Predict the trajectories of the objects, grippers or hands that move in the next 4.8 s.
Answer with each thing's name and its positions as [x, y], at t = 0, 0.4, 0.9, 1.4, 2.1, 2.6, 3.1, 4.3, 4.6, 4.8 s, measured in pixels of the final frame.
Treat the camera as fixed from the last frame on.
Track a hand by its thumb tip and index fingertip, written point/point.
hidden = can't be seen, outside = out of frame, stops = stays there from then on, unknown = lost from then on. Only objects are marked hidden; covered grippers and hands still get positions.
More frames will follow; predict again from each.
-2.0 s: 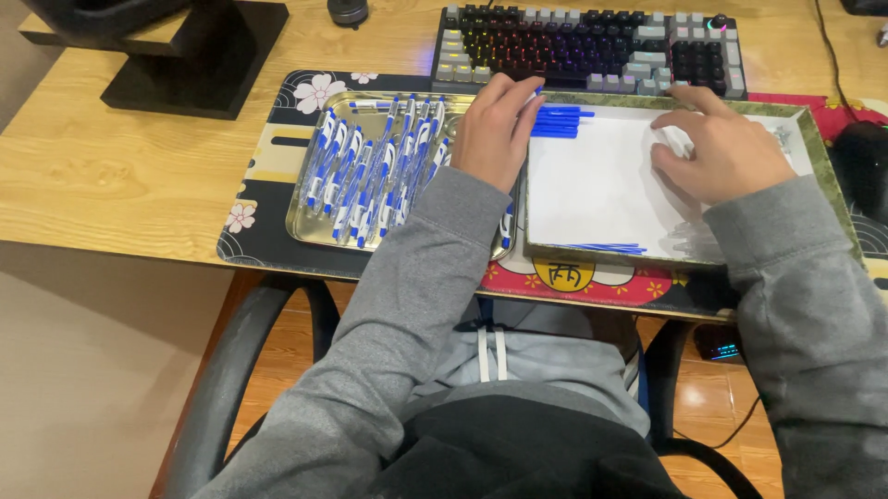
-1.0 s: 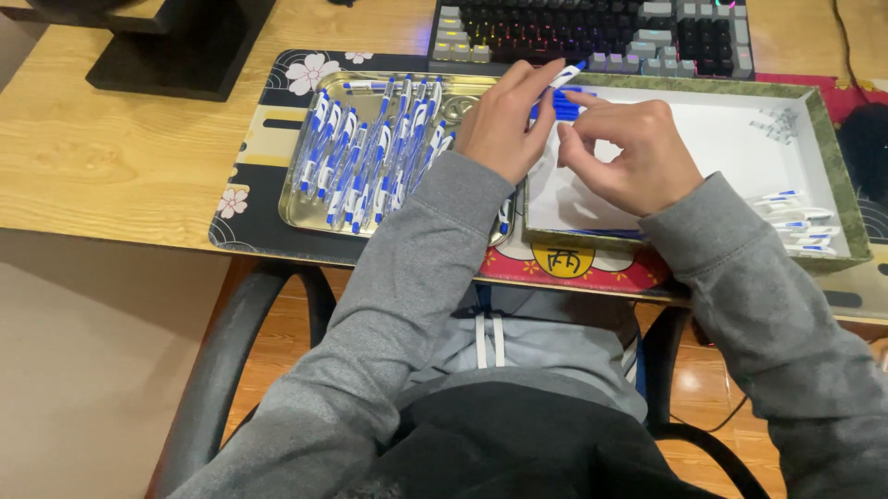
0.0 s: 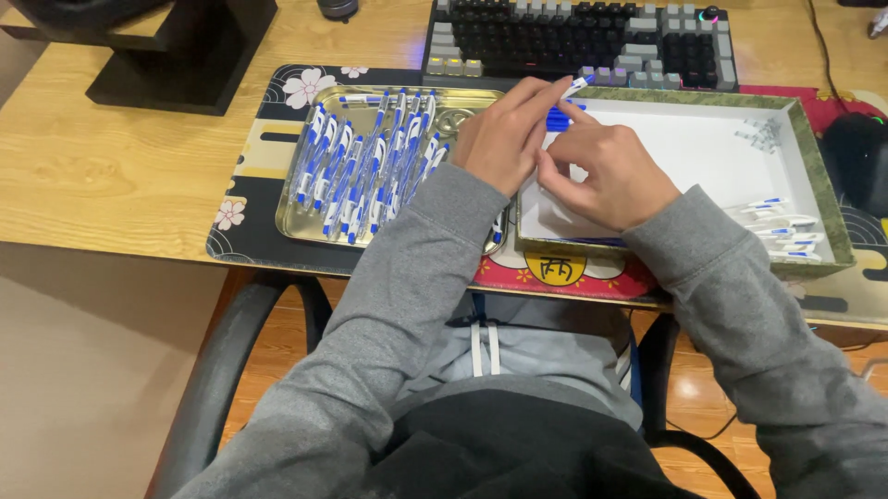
clear pen barrel with white clip: [566, 91] [560, 101] [566, 100] [573, 110] [566, 114] [546, 95] [552, 116] [558, 117] [552, 112] [550, 119]
blue pen plunger: hidden hidden hidden hidden [608, 102] [637, 76] [544, 164] hidden hidden hidden
left hand: [540, 117]/[569, 81] [552, 116]/[568, 87] [555, 113]/[577, 87] [575, 112]/[592, 96] [573, 120]/[574, 109] [538, 91]/[541, 103] [554, 108]/[545, 122] [559, 107]/[540, 135] [546, 107]/[540, 122] [549, 116]/[550, 111]
right hand: [541, 157]/[560, 188] [542, 161]/[563, 192] [579, 103]/[568, 163] [616, 71]/[604, 117] [623, 69]/[621, 144] [664, 61]/[636, 112] [564, 165]/[559, 154] [551, 136]/[550, 128] [548, 138]/[544, 127] [556, 129]/[549, 118]

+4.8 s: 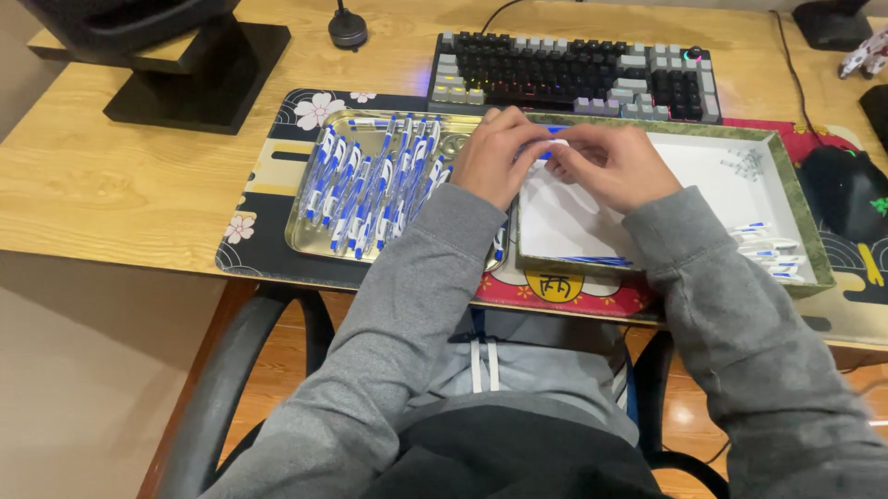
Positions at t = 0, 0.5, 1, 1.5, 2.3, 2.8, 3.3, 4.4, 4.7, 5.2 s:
clear pen barrel with white clip: [549, 146] [553, 143] [540, 149] [537, 149] [574, 135] [560, 147] [567, 146] [555, 146] [558, 165] [549, 156]
thin blue ink refill: hidden hidden hidden hidden [627, 117] [608, 135] [635, 168] [580, 243] stops
left hand: [549, 143]/[550, 139] [546, 150]/[553, 140] [531, 139]/[543, 139] [521, 137]/[534, 135] [552, 151]/[588, 119] [572, 157]/[587, 137] [566, 151]/[586, 141] [567, 153]/[583, 131] [568, 164]/[575, 158] [576, 176]/[570, 178]
right hand: [556, 156]/[548, 145] [578, 139]/[568, 137] [559, 163]/[558, 163] [563, 170]/[560, 165] [657, 78]/[636, 106] [626, 102]/[616, 132] [661, 170]/[654, 178] [555, 222]/[543, 225] [565, 178]/[560, 185] [570, 183]/[561, 190]

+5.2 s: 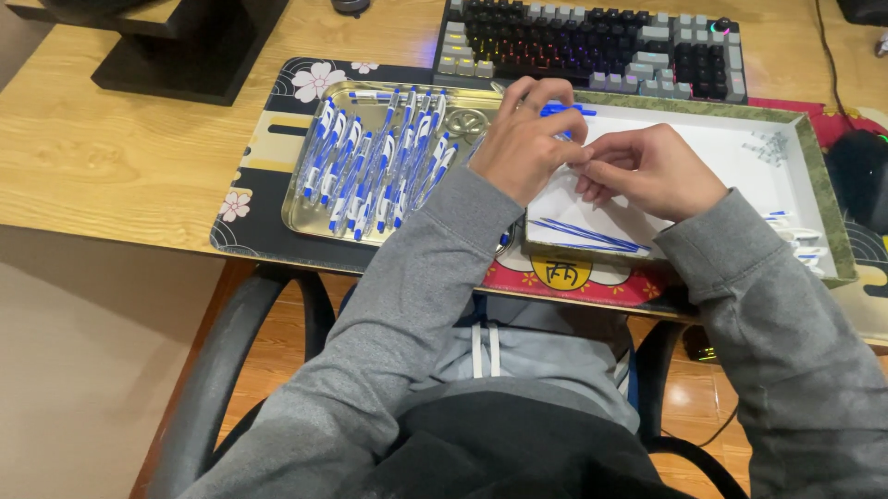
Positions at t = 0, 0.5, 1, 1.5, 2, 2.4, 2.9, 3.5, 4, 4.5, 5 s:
clear pen barrel with white clip: [561, 136] hidden hidden hidden [569, 146] [663, 149] [736, 217] [709, 221] hidden hidden hidden
pile of empty clear pen barrels: [792, 243] [792, 243] [792, 243] [792, 243] [792, 243] [792, 243] [792, 243] [792, 243] [757, 243] [747, 242] [743, 240]
left hand: [588, 158]/[582, 160] [569, 141]/[583, 138] [577, 150]/[588, 143] [576, 155]/[587, 146] [591, 160]/[603, 78] [596, 149]/[606, 83] [580, 136]/[606, 116] [583, 138]/[602, 124] [580, 138]/[599, 126] stops
right hand: [581, 165]/[572, 173] [656, 122]/[638, 127] [781, 115]/[790, 115] [805, 120]/[789, 115] [583, 152]/[586, 146] [718, 154]/[719, 154] [797, 248]/[779, 236] [752, 224]/[736, 218] [769, 243]/[753, 244] [748, 266]/[741, 244] [732, 234]/[734, 199]

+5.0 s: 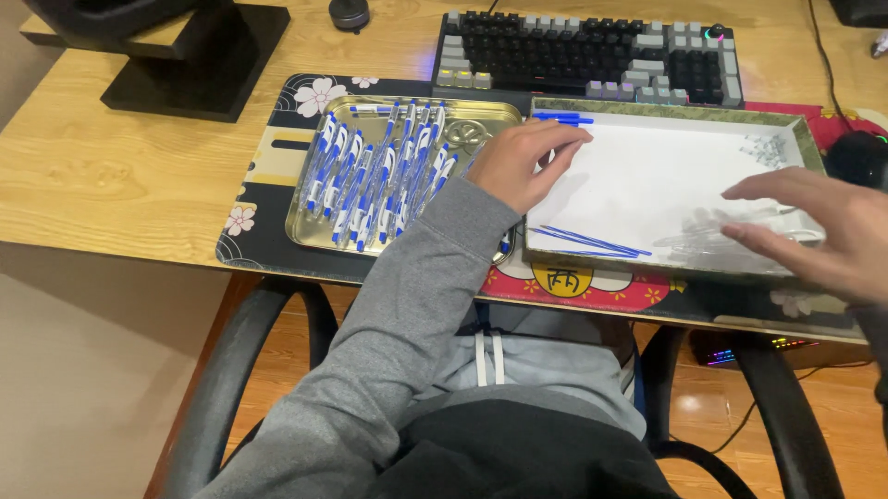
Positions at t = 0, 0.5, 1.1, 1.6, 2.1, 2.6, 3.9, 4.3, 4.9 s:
clear pen barrel with white clip: hidden hidden hidden hidden hidden hidden [564, 147] [586, 121] [584, 128]
pile of empty clear pen barrels: [742, 243] [751, 241] [781, 249] stops
left hand: [574, 146]/[590, 138] [572, 148]/[588, 141] [562, 136]/[576, 130] [517, 137]/[518, 114] [509, 140]/[506, 130] [525, 129]/[500, 160] [554, 114]/[576, 114] [565, 128]/[581, 116] [565, 136]/[575, 138]
right hand: [731, 237]/[732, 202] [711, 296]/[678, 226] [721, 282]/[706, 237] [609, 195]/[601, 189] [568, 175]/[557, 185] [564, 176]/[556, 189] [586, 121]/[584, 126] [630, 107]/[612, 95] [612, 133]/[585, 146]

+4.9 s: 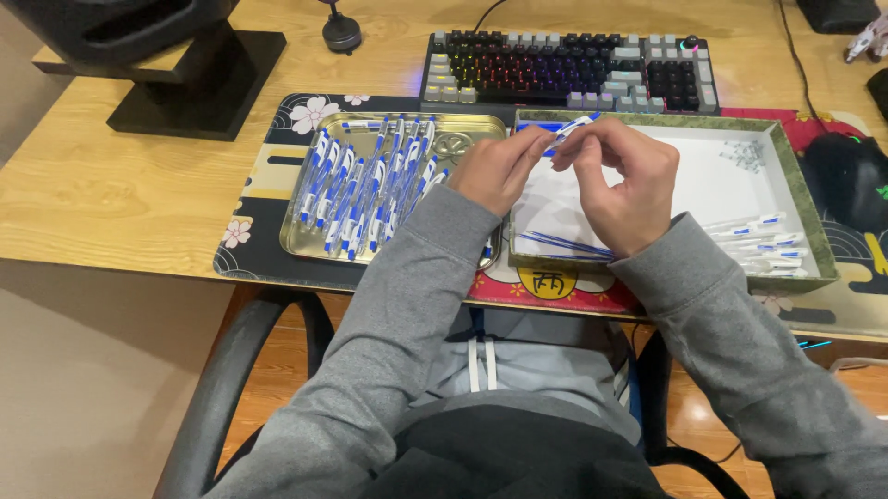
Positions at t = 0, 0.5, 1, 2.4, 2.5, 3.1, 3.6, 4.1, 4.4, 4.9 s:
blue pen plunger: hidden hidden hidden hidden hidden hidden hidden hidden [603, 127] [570, 177]
left hand: [543, 143]/[554, 145] [544, 142]/[554, 143] [545, 142]/[556, 143] [542, 156]/[562, 114] [540, 159]/[565, 120] [549, 143]/[566, 115] [547, 139]/[563, 119] [547, 138]/[562, 126] [537, 136]/[541, 134] [528, 128]/[528, 146]
right hand: [583, 138]/[558, 151] [574, 140]/[556, 156] [570, 140]/[555, 156] [553, 163]/[553, 184] [546, 169]/[553, 191] [601, 125]/[587, 158] [612, 114]/[587, 155] [608, 118]/[600, 165] [617, 114]/[596, 152] [577, 180]/[572, 173]

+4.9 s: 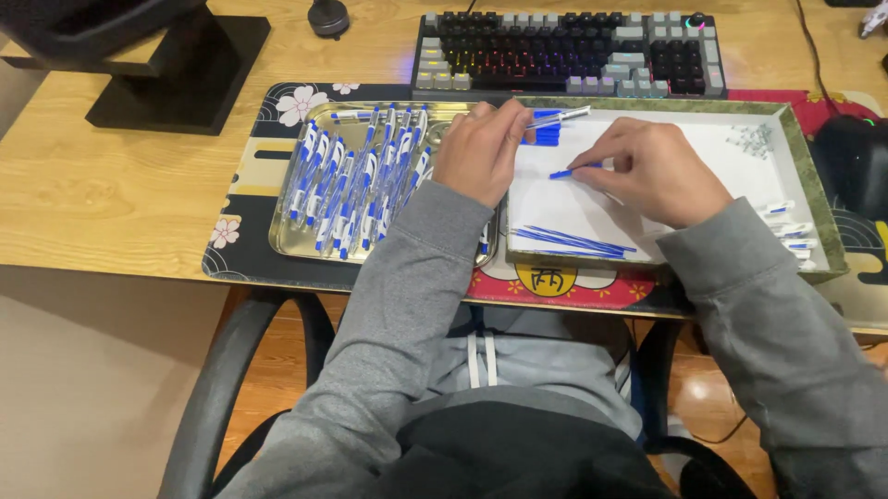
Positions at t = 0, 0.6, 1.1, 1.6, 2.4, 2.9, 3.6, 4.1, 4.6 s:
clear pen barrel with white clip: [549, 119] [533, 110] [524, 105] [547, 140] [554, 152] [554, 151] [532, 101] [540, 108] [550, 116]
blue pen plunger: [569, 172] [517, 159] [509, 145] [534, 149] stops
thin blue ink refill: hidden hidden hidden hidden hidden hidden [686, 105] [556, 209] [540, 233]
left hand: [524, 121]/[525, 139] [510, 114]/[508, 135] [501, 109]/[499, 128] [538, 140]/[546, 133] [545, 152]/[553, 151] [538, 143]/[548, 143] [520, 113]/[522, 109] [526, 118]/[527, 109] [537, 127]/[538, 118]
right hand: [576, 173]/[571, 166] [532, 158]/[524, 152] [526, 142]/[513, 142] [567, 151]/[568, 134] [592, 176]/[590, 153] [596, 179]/[591, 161] [682, 100]/[679, 109] [566, 216]/[558, 204] [543, 232]/[514, 229]

